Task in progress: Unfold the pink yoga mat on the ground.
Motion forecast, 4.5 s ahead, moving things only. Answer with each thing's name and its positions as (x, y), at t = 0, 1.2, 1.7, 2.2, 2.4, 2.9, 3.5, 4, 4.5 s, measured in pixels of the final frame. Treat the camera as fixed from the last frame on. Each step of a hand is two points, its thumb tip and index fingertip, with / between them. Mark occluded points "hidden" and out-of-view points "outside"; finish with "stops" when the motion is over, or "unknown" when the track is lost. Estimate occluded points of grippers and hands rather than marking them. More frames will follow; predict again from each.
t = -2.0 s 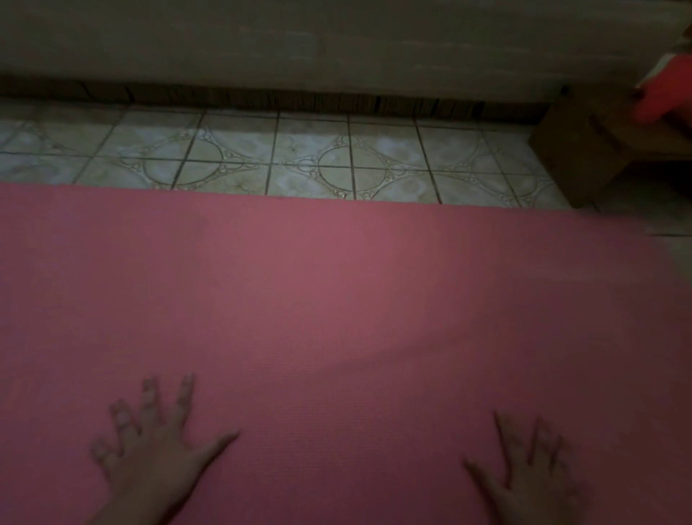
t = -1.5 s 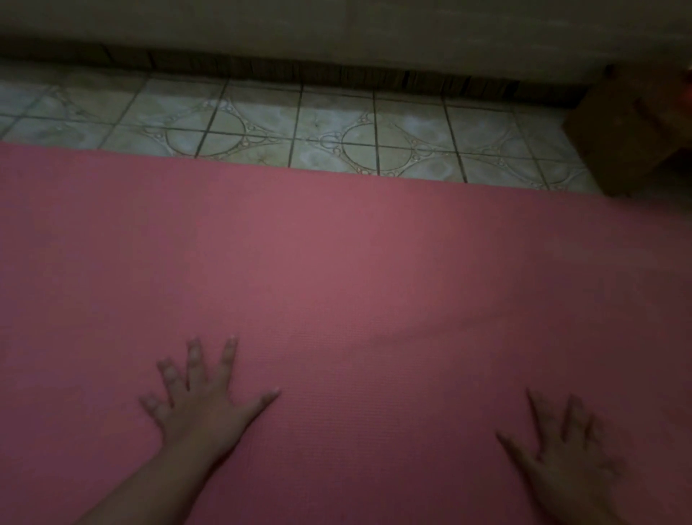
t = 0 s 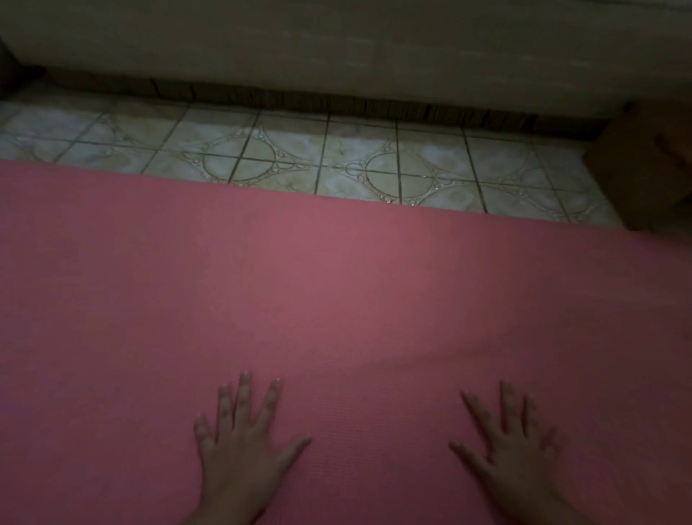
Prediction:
pink yoga mat: (362, 357) (358, 365) (357, 367) (357, 368) (351, 366) (341, 356) (349, 336) stops
left hand: (307, 431)/(275, 385) (215, 440)/(181, 402) (215, 440)/(177, 395) (232, 453)/(193, 406) (232, 454)/(190, 404) (275, 404)/(229, 352) (304, 413)/(284, 369) unknown
right hand: (459, 445)/(470, 388) (476, 444)/(496, 408) unknown

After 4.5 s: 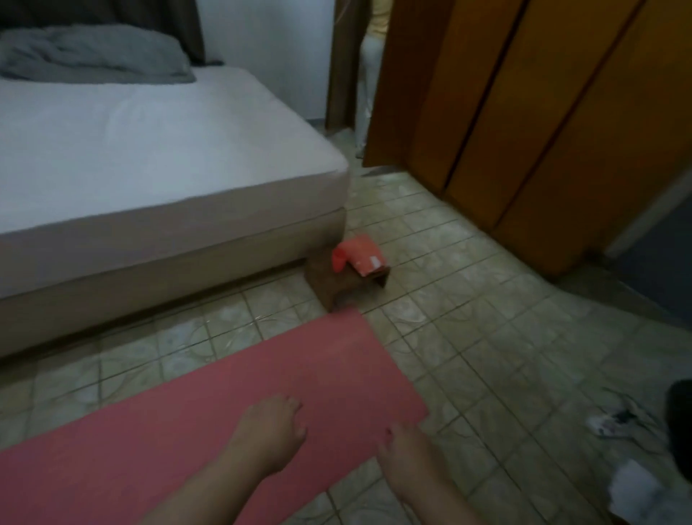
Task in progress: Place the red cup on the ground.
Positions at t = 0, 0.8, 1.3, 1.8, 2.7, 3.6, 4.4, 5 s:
red plastic cup: (339, 259) (339, 259) (339, 259) (339, 259) (339, 259) (327, 259) (279, 302) (270, 310)
left hand: (306, 419)/(303, 395) (435, 345)/(417, 336) (464, 193)/(452, 189) (451, 227)/(435, 225) (369, 230)/(350, 219) (338, 261)/(322, 255) (289, 300)/(269, 304) (284, 309)/(264, 318)
right hand: (374, 432)/(381, 427) (505, 246)/(506, 253) (489, 271)/(491, 277) (462, 185)/(459, 191) (386, 227)/(381, 222) (363, 255)/(360, 248) stops

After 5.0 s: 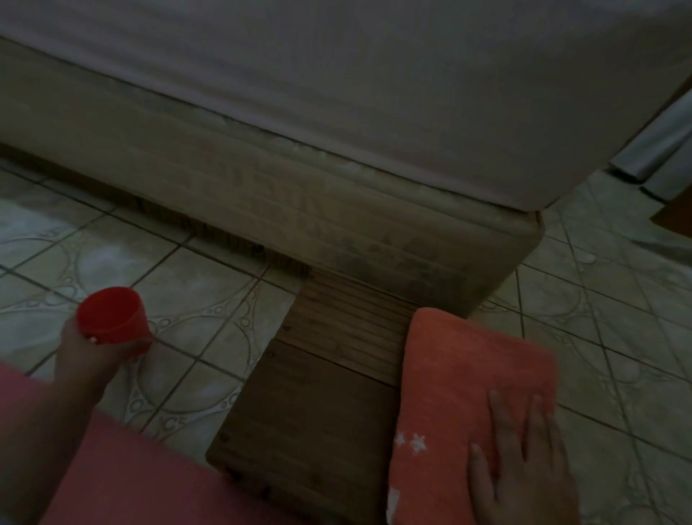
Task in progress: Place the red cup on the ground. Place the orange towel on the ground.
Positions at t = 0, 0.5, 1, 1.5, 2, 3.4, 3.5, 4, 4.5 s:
folded orange towel: (470, 417) (470, 417) (504, 457) (494, 459) (340, 426) (217, 361) (221, 362) (235, 354) (221, 368)
left hand: (150, 348)/(110, 325) (266, 345)/(215, 292) (466, 407)/(443, 331) (496, 459)/(446, 349) (315, 427)/(291, 313) (201, 368)/(208, 300) (202, 370)/(211, 302) (225, 369)/(210, 309) (314, 425)/(296, 372)
right hand: (470, 420)/(484, 390) (468, 443)/(489, 392) (557, 438)/(604, 394) (505, 456)/(553, 400) (352, 438)/(416, 349) (216, 370)/(276, 331) (229, 369)/(277, 333) (213, 364)/(265, 328) (525, 442)/(552, 410)

